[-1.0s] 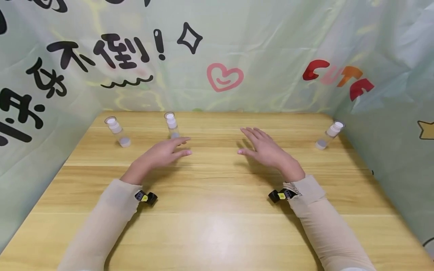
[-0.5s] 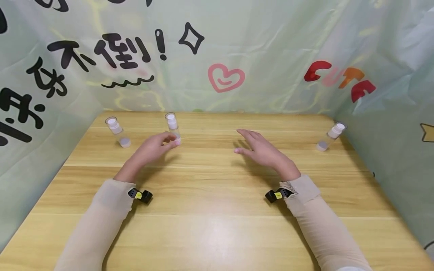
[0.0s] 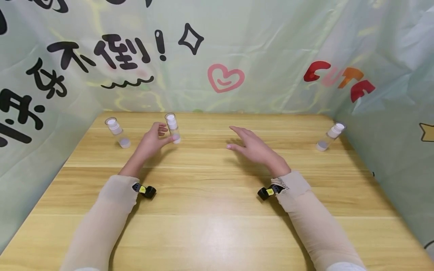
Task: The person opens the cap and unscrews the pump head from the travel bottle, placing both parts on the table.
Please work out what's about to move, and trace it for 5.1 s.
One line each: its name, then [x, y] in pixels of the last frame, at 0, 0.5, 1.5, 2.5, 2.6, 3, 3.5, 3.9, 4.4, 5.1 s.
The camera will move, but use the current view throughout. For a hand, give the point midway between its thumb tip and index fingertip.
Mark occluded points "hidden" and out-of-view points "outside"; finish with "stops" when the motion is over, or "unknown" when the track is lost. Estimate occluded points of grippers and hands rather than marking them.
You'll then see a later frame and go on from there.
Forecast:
clear travel bottle: [174, 131] [174, 131] [176, 132] [180, 136] [181, 136] [181, 138] [185, 139] [189, 139] [195, 139] [204, 140]
clear plastic cap: [171, 119] [171, 119] [172, 120] [177, 123] [178, 124] [179, 125] [183, 126] [187, 127] [195, 126] [203, 126]
white pump head: [172, 122] [172, 122] [173, 123] [178, 127] [179, 127] [179, 128] [184, 129] [188, 130] [195, 129] [203, 129]
left hand: [173, 131] [177, 127] [184, 133] [189, 137] [189, 138] [190, 139] [194, 140] [198, 140] [205, 140] [213, 141]
right hand: [231, 135] [222, 129] [200, 123] [187, 123] [186, 123] [181, 126] [185, 129] [189, 129] [196, 127] [203, 127]

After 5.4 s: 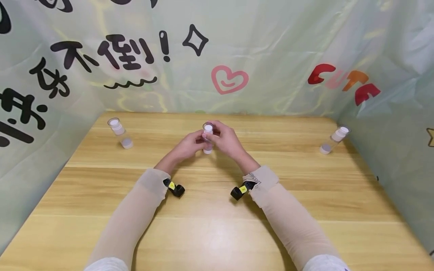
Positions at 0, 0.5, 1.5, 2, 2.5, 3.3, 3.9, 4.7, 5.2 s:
clear plastic cap: [208, 128] [210, 130] [211, 131] [211, 131] [211, 130] [218, 120] [229, 119] [241, 128] [243, 132]
right hand: [207, 129] [210, 129] [209, 132] [210, 133] [210, 131] [216, 120] [228, 120] [239, 128] [241, 132]

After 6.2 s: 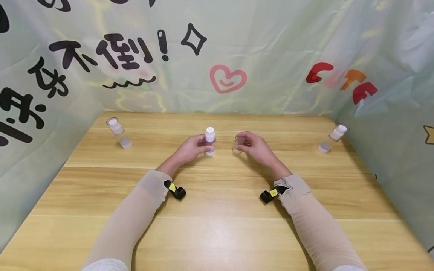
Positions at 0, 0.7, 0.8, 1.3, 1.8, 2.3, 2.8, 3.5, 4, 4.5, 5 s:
right hand: [239, 143] [239, 145] [239, 145] [239, 145] [238, 135] [229, 132] [217, 131] [208, 132] [209, 133] stops

